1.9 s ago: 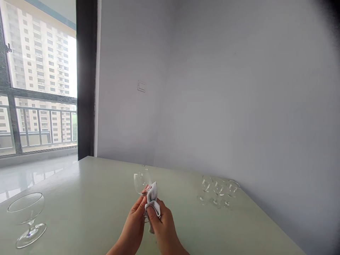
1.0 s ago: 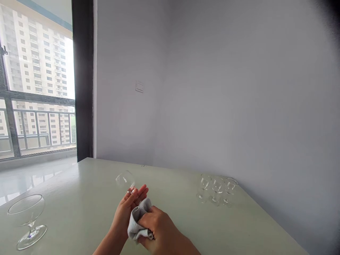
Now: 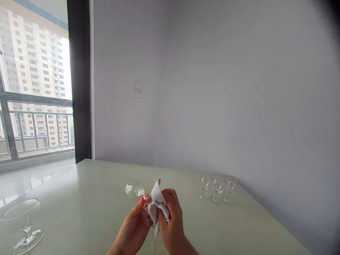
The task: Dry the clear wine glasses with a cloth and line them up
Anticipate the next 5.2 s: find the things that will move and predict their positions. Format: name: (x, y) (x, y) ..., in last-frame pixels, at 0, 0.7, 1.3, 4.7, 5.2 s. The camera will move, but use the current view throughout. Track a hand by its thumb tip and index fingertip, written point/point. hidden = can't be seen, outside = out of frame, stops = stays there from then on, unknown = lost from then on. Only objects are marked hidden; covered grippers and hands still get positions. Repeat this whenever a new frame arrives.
light grey cloth: (157, 205) (162, 219) (141, 230) (136, 228) (137, 233)
clear wine glass: (140, 193) (127, 196) (132, 192) (246, 198) (246, 198)
clear wine glass: (24, 225) (24, 225) (24, 225) (24, 225) (98, 206)
left hand: (145, 200)/(145, 197) (141, 196)/(142, 195) (142, 194)/(140, 191) unknown
right hand: (160, 205)/(155, 199) (159, 196)/(160, 203) (142, 247)/(145, 211) (150, 222)/(149, 216) (152, 234)/(150, 229)

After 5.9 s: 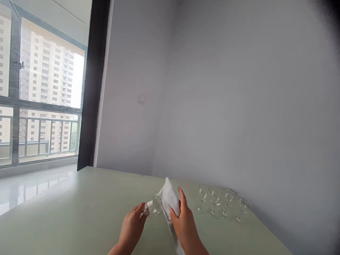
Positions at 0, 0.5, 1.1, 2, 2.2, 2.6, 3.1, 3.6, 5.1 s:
light grey cloth: (170, 205) (155, 225) (159, 226) (164, 234) (161, 230) (160, 231) (160, 239) (177, 219) (158, 213)
clear wine glass: (152, 206) (149, 219) (149, 224) (157, 216) (153, 221) (151, 225) (148, 247) (146, 205) (154, 218)
left hand: (145, 210)/(147, 213) (145, 220)/(151, 217) (148, 226)/(151, 223) (149, 213)/(154, 210) (149, 221)/(151, 219) (146, 225)/(151, 220) (148, 254)/outside (147, 206)/(150, 214) (153, 222)/(158, 230)
right hand: (172, 211)/(177, 190) (153, 240)/(149, 238) (161, 244)/(157, 241) (165, 220)/(161, 219) (158, 238)/(156, 229) (158, 236)/(154, 231) outside/(157, 253) (182, 213)/(172, 206) (166, 197)/(152, 206)

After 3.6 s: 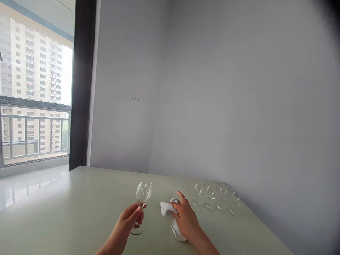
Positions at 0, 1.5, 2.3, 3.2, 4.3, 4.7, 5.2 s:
light grey cloth: (173, 216) (155, 213) (144, 210) (143, 236) (138, 216) (145, 208) (149, 231)
clear wine glass: (141, 204) (149, 217) (146, 210) (143, 215) (129, 210) (128, 207) (131, 207)
left hand: (143, 206)/(145, 213) (148, 221)/(154, 229) (144, 214)/(141, 212) (143, 216)/(148, 207) (135, 208)/(129, 203) (134, 207)/(126, 202) (135, 207)/(131, 200)
right hand: (178, 210)/(168, 203) (162, 195)/(148, 205) (145, 211)/(142, 209) (149, 213)/(145, 222) (142, 220)/(135, 211) (149, 219)/(139, 217) (147, 214)/(147, 219)

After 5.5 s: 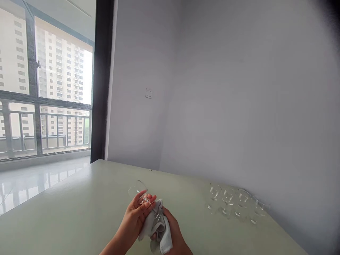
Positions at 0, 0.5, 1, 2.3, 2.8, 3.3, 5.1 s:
light grey cloth: (157, 227) (159, 223) (147, 226) (162, 224) (162, 224) (163, 239) (165, 237)
clear wine glass: (144, 200) (137, 196) (141, 198) (283, 223) (279, 220) stops
left hand: (149, 201)/(147, 191) (141, 197)/(140, 192) (145, 201)/(143, 196) unknown
right hand: (160, 204)/(155, 216) (165, 208)/(162, 216) (148, 232)/(148, 231) (264, 222)/(264, 230) (267, 224)/(270, 227) (283, 237)/(284, 238) (160, 254)/(159, 253)

